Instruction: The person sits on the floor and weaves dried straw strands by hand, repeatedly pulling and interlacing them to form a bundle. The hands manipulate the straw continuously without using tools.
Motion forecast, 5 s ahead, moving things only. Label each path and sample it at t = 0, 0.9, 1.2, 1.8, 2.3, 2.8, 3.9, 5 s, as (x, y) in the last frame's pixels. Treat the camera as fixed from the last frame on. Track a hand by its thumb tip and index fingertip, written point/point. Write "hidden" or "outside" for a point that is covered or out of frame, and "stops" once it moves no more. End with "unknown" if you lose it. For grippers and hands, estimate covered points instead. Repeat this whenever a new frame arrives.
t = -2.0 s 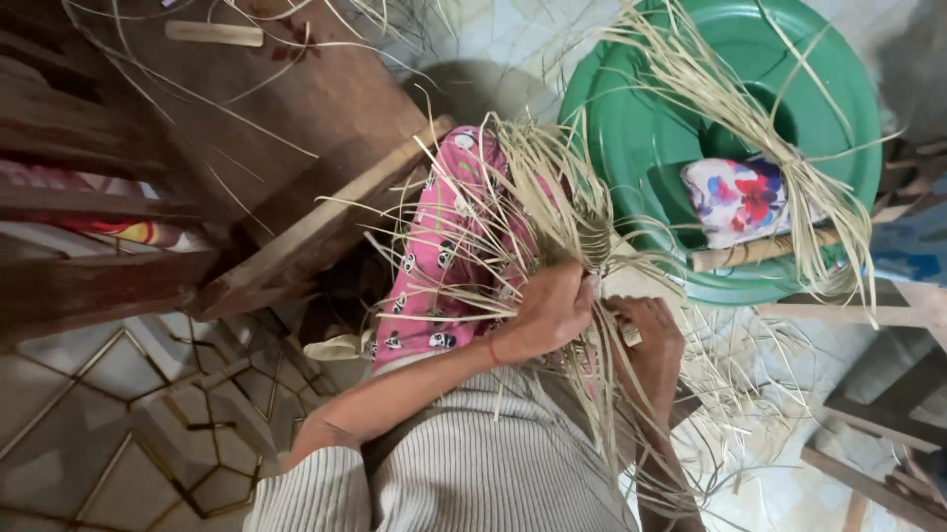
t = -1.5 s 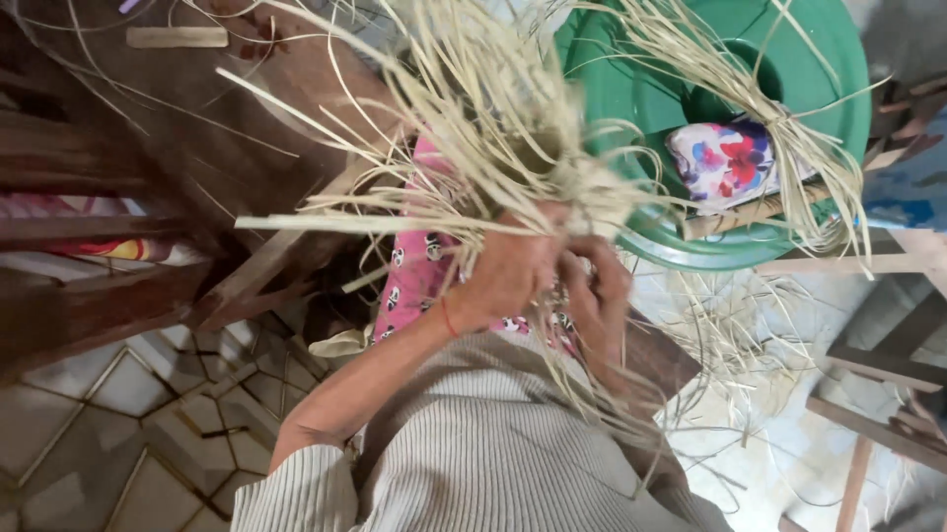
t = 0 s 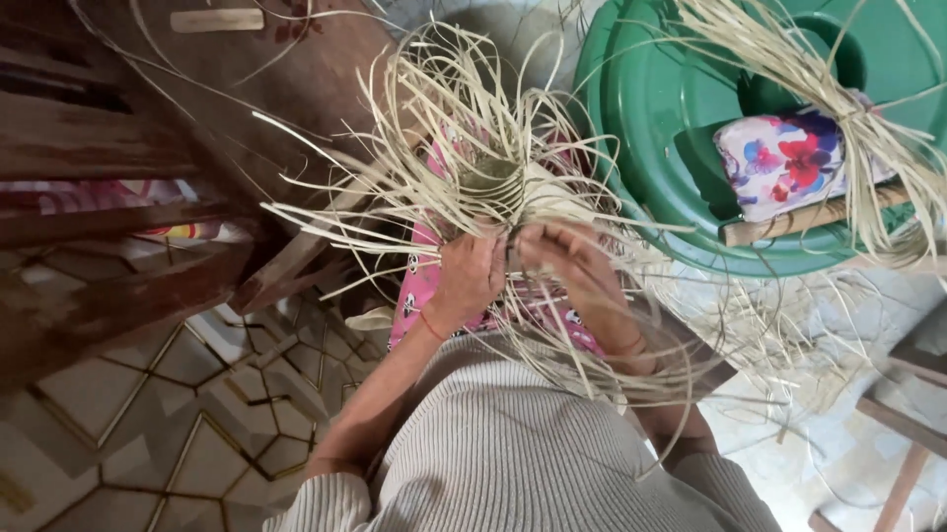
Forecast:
partly woven straw basket: (513, 198) (497, 189) (504, 190) (509, 200) (505, 206) (514, 202) (518, 205) (520, 209)
left hand: (510, 241)/(501, 245) (494, 235)/(495, 225) (501, 239)/(506, 231) (498, 237)/(503, 231) (507, 257)/(505, 247) (511, 245)/(518, 243) (517, 238)/(517, 234) (514, 220)/(503, 237)
right hand: (518, 239)/(516, 252) (498, 216)/(498, 212) (509, 238)/(508, 239) (509, 259)/(512, 258) (516, 250)/(517, 255) (516, 243)/(522, 239) (540, 243)/(538, 242) (728, 311)/(766, 307)

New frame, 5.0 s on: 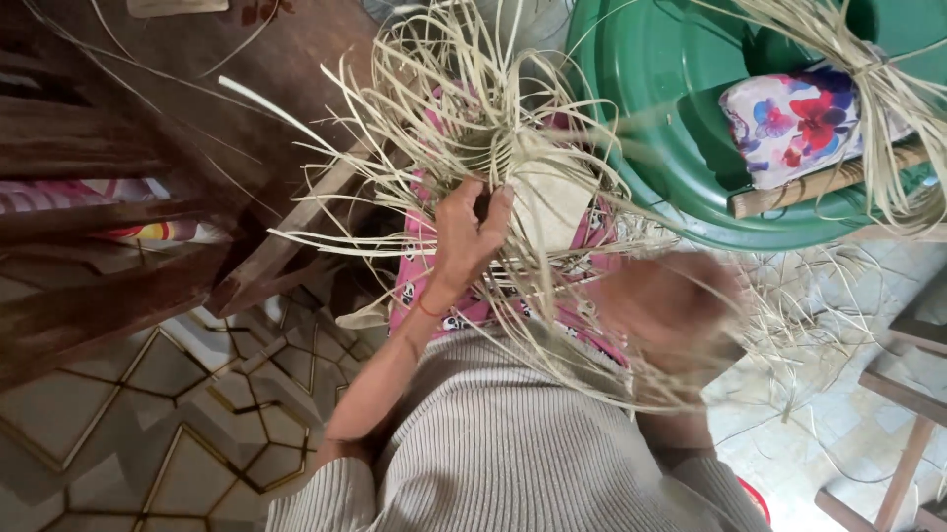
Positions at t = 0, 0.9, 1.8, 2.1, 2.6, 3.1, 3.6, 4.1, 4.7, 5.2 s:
left hand: (507, 193)/(497, 213) (509, 192)/(497, 228) (481, 211)/(477, 223) (478, 215)/(487, 205) (481, 210)/(494, 212) (502, 205)/(503, 205) (505, 220)/(515, 219) (502, 221)/(515, 216) (523, 234)/(525, 223) (512, 221)/(515, 222)
right hand: (755, 279)/(796, 272) (513, 256)/(506, 254) (499, 286)/(490, 277) (506, 235)/(499, 214) (513, 231)/(504, 224) (513, 236)/(508, 229) (517, 244)/(511, 235) (534, 248)/(527, 252) (536, 209)/(531, 223) (535, 205)/(540, 187)

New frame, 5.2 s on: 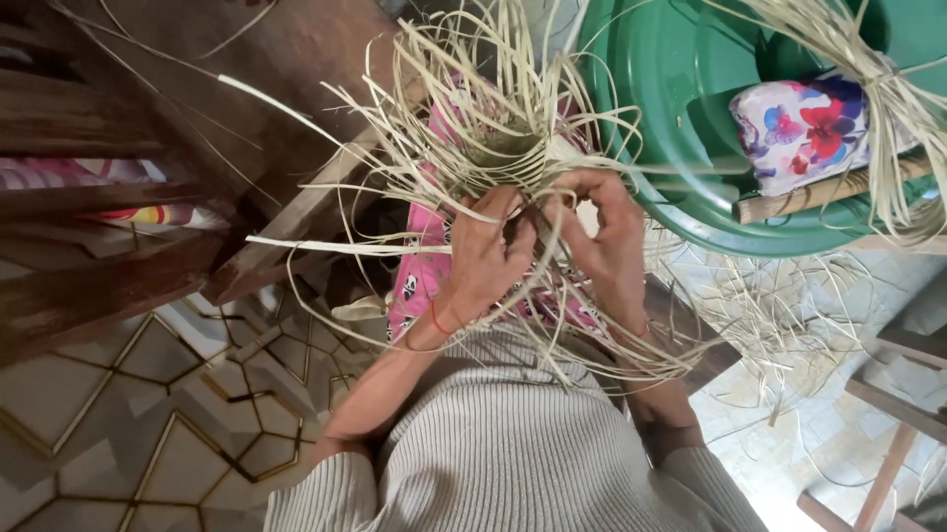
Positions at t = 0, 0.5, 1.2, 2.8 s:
left hand: (523, 216)/(527, 216) (526, 212)/(533, 210) (534, 214)/(533, 214) (516, 194)/(511, 210)
right hand: (549, 200)/(556, 182) (543, 207)/(544, 203) (552, 231)/(550, 240) (817, 328)/(773, 345)

